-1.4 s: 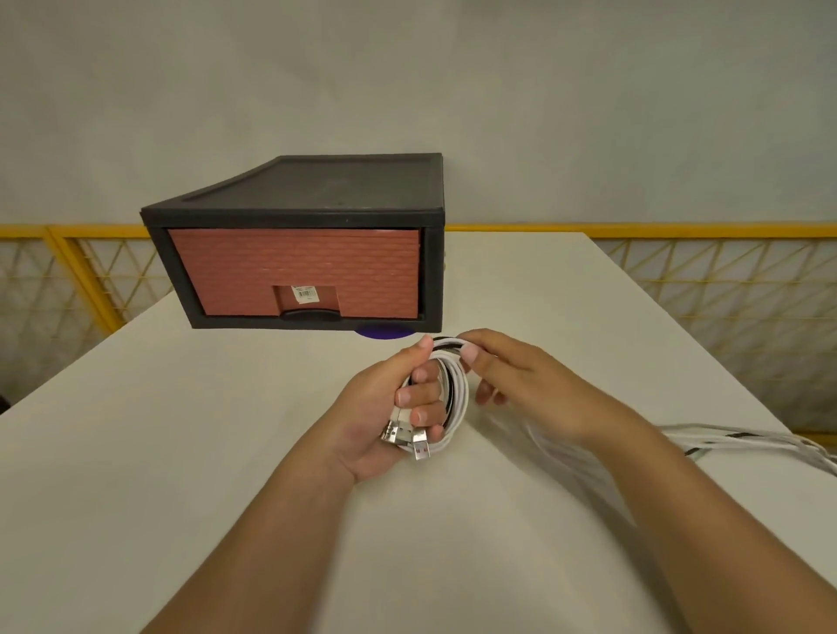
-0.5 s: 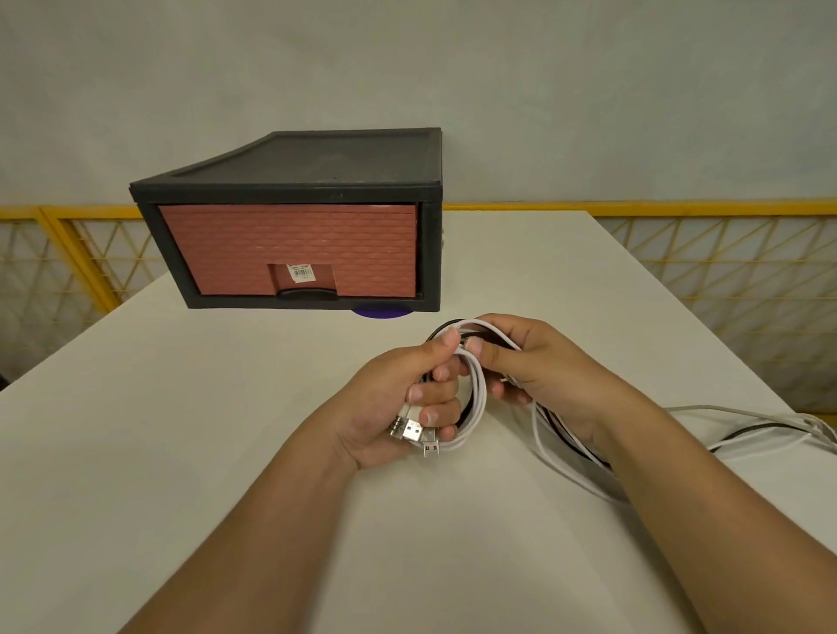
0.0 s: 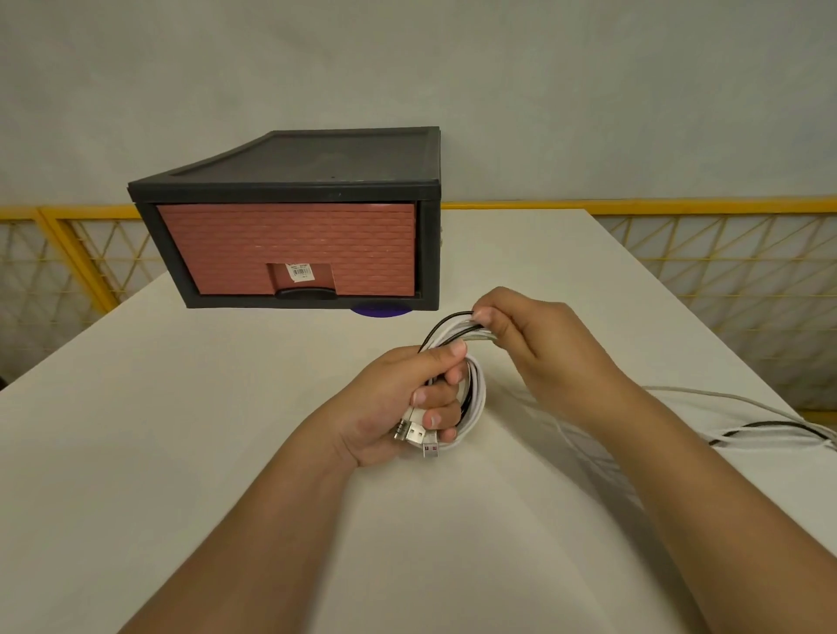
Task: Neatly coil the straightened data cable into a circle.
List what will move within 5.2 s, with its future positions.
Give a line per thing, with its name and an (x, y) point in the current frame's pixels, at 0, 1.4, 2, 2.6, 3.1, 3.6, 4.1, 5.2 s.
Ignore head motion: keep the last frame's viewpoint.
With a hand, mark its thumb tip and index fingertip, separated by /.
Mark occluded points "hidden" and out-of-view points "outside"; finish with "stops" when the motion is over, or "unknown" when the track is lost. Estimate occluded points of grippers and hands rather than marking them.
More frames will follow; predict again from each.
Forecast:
bundle of white and black data cables: (447, 393) (395, 353) (391, 351) (407, 361) (408, 366) (415, 378) (414, 379) (393, 359)
left hand: (467, 345)/(455, 379) (377, 285)/(382, 331) (378, 283)/(383, 330) (397, 290)/(403, 342) (402, 306)/(403, 344) (420, 320)/(417, 363) (421, 313)/(417, 360) (390, 299)/(385, 339)
right hand: (476, 309)/(475, 331) (608, 261)/(593, 261) (520, 283)/(494, 247) (430, 313)/(417, 315) (446, 316)/(441, 330) (431, 309)/(416, 313) (488, 285)/(475, 287) (461, 298)/(452, 273)

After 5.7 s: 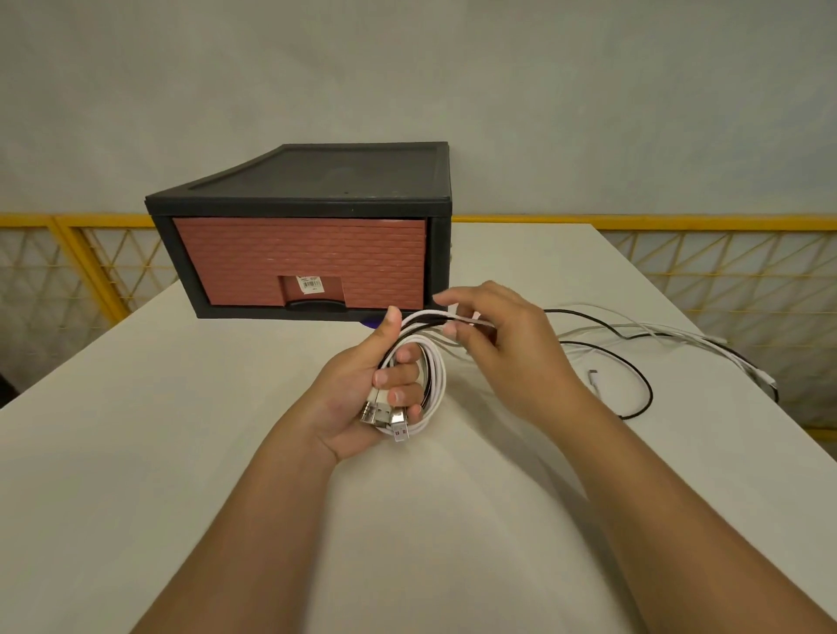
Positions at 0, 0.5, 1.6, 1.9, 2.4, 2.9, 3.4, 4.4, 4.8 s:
bundle of white and black data cables: (409, 380) (411, 380) (370, 348) (362, 349) (361, 343) (346, 342) (364, 338) (434, 408) (409, 379)
left hand: (398, 304)/(405, 359) (402, 309)/(402, 356) (350, 298)/(389, 297) (346, 299)/(383, 297) (354, 300)/(361, 296) (335, 295)/(345, 294) (376, 307)/(384, 303) (462, 378)/(461, 398) (418, 335)/(425, 350)
right hand: (449, 320)/(433, 299) (446, 350)/(453, 346) (432, 383)/(436, 384) (412, 388)/(428, 392) (386, 396)/(427, 422) (391, 392)/(429, 416) (392, 385)/(429, 403) (452, 346)/(467, 352) (420, 348)/(425, 317)

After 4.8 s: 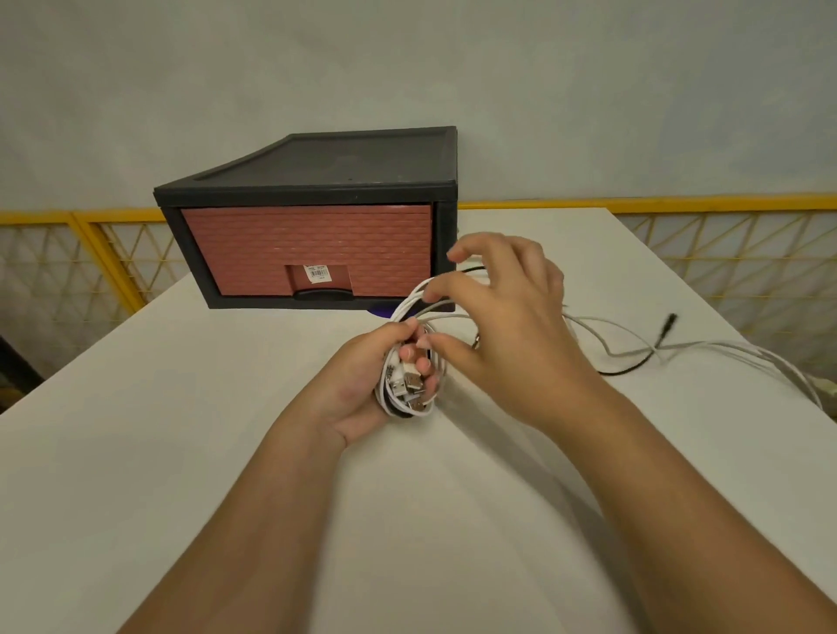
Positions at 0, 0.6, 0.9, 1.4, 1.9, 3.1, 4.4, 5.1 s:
bundle of white and black data cables: (413, 366) (400, 361) (412, 368) (419, 381) (441, 430) (411, 383) (372, 329) (379, 332)
left hand: (422, 321)/(429, 336) (419, 337)/(442, 339) (425, 330)/(432, 345) (441, 340)/(444, 363) (475, 414)/(469, 432) (435, 350)/(433, 365) (361, 286)/(363, 309) (359, 285)/(367, 307)
right hand: (424, 334)/(429, 302) (394, 359)/(389, 363) (455, 307)/(444, 308) (457, 295)/(445, 282) (475, 318)/(468, 318) (472, 276)/(472, 293) (377, 374)/(379, 362) (377, 384)/(406, 379)

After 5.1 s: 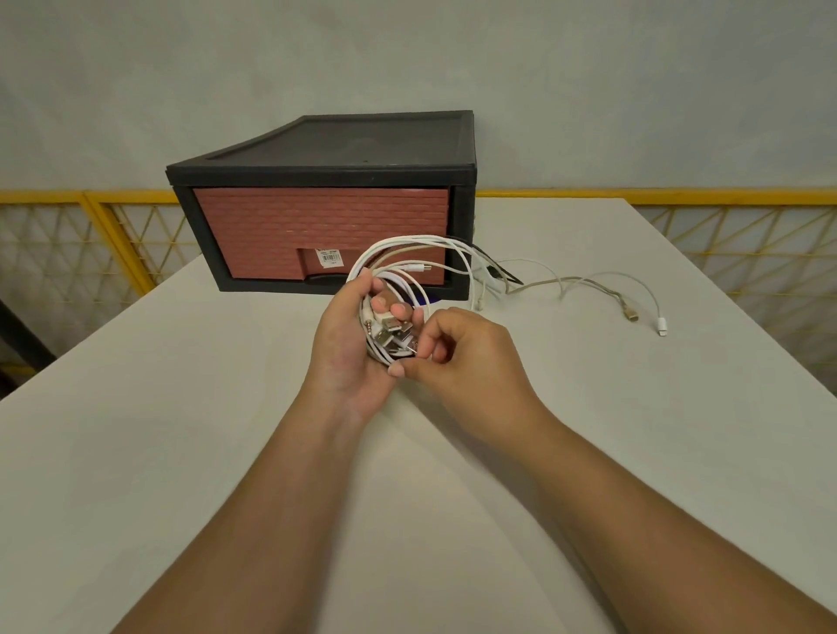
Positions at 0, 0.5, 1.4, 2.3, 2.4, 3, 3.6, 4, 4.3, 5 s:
bundle of white and black data cables: (394, 318) (413, 326) (420, 328) (434, 343) (435, 345) (436, 349) (441, 354) (444, 354) (444, 355) (438, 351)
left hand: (374, 269)/(383, 291) (401, 271)/(405, 297) (406, 273)/(409, 301) (434, 288)/(434, 313) (436, 289)/(436, 316) (445, 304)/(441, 322) (448, 333)/(468, 329) (452, 335)/(476, 329) (452, 336)/(475, 331) (446, 331)/(464, 326)
right hand: (391, 370)/(421, 365) (436, 314)/(438, 312) (443, 338)/(458, 324) (479, 290)/(469, 285) (483, 289)/(473, 285) (475, 292)/(469, 271) (483, 298)/(469, 294) (504, 296)/(481, 279) (501, 289)/(479, 280) (477, 299)/(472, 292)

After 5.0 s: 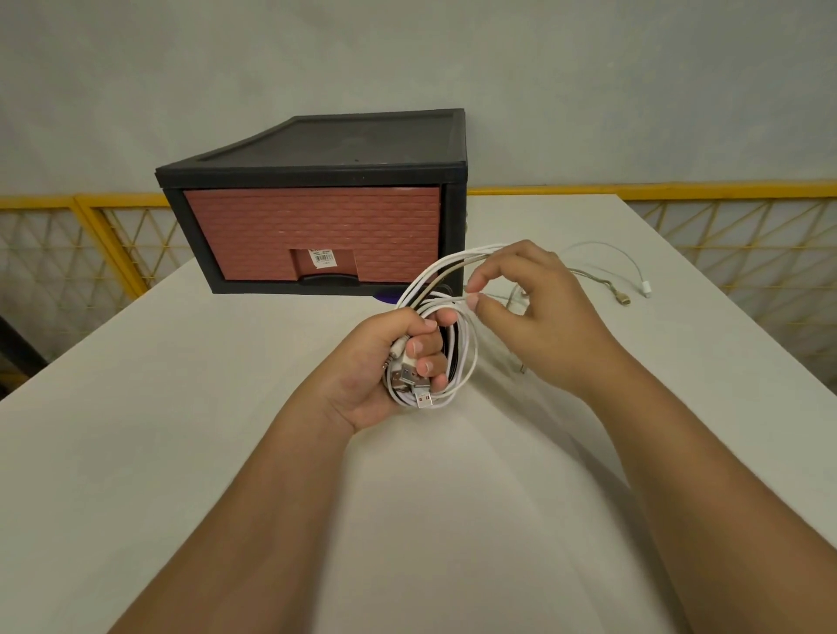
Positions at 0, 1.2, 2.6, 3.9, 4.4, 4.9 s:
bundle of white and black data cables: (432, 349) (411, 331) (389, 314) (390, 313) (388, 315) (415, 329)
left hand: (439, 329)/(456, 323) (412, 300)/(424, 292) (386, 271)/(390, 267) (381, 267)/(389, 269) (371, 262)/(386, 268) (418, 283)/(429, 295)
right hand: (470, 296)/(464, 290) (442, 371)/(436, 369) (396, 353)/(399, 366) (411, 317)/(409, 300) (419, 314)/(413, 306) (447, 319)/(431, 306)

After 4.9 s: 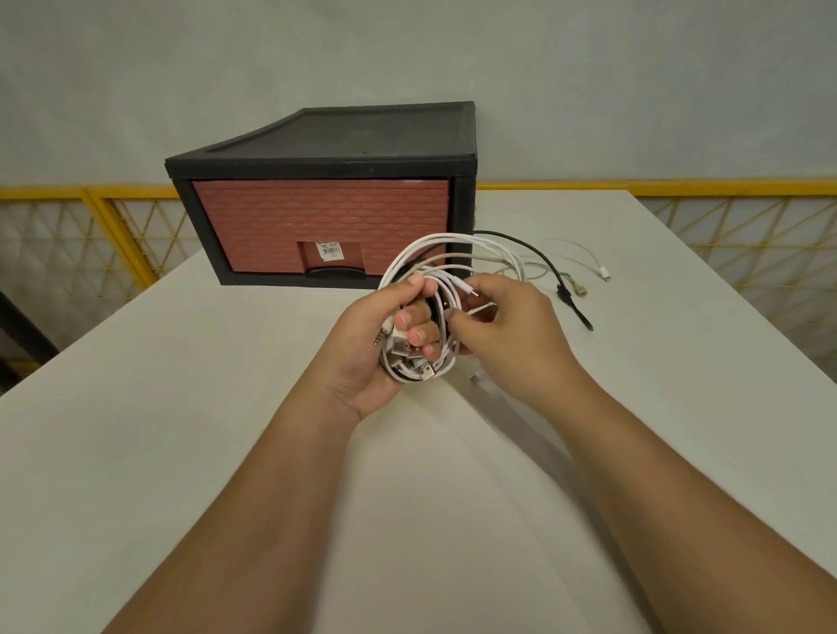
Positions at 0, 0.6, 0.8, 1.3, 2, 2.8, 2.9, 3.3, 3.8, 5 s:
bundle of white and black data cables: (421, 322) (399, 311) (392, 310) (424, 331) (438, 343) (422, 332) (420, 329) (422, 332) (427, 340) (436, 346)
left hand: (425, 275)/(436, 288) (395, 260)/(406, 271) (386, 258)/(395, 266) (431, 285)/(440, 297) (453, 303)/(462, 317) (432, 289)/(438, 300) (431, 287)/(440, 298) (433, 290)/(438, 303) (431, 272)/(439, 320) (447, 292)/(440, 326)
right hand: (454, 312)/(438, 299) (430, 344)/(443, 319) (427, 339)/(422, 330) (461, 285)/(455, 276) (499, 278)/(489, 273) (448, 338)/(430, 313) (446, 337)/(426, 311) (452, 329)/(437, 310) (476, 293)/(471, 279) (481, 304)/(502, 263)

